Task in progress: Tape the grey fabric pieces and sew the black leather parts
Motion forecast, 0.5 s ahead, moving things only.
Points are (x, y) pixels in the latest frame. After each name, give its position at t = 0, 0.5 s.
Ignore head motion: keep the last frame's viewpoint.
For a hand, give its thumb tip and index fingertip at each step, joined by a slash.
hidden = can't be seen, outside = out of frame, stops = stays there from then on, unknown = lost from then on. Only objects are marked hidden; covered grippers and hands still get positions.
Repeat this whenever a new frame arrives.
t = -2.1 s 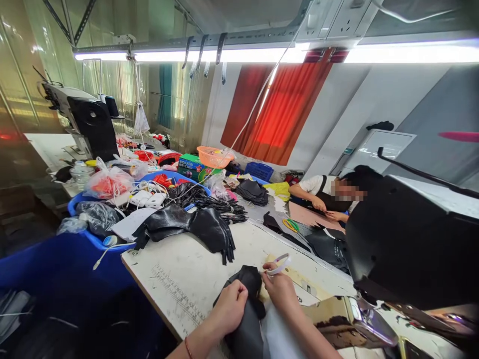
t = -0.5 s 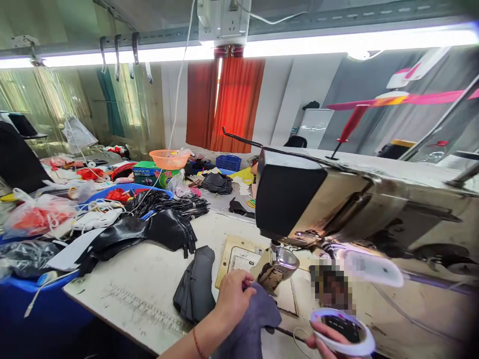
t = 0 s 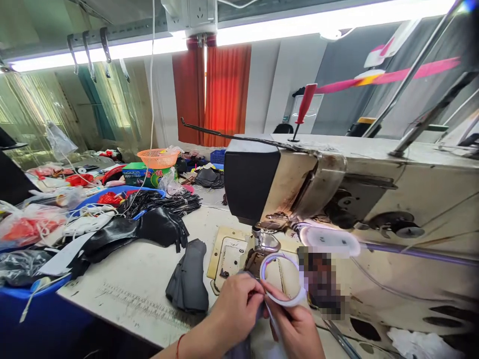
white tape roll: (283, 279) (302, 312)
left hand: (258, 293)/(266, 301) (272, 309)/(265, 313)
right hand: (266, 299)/(257, 285) (275, 320)/(268, 304)

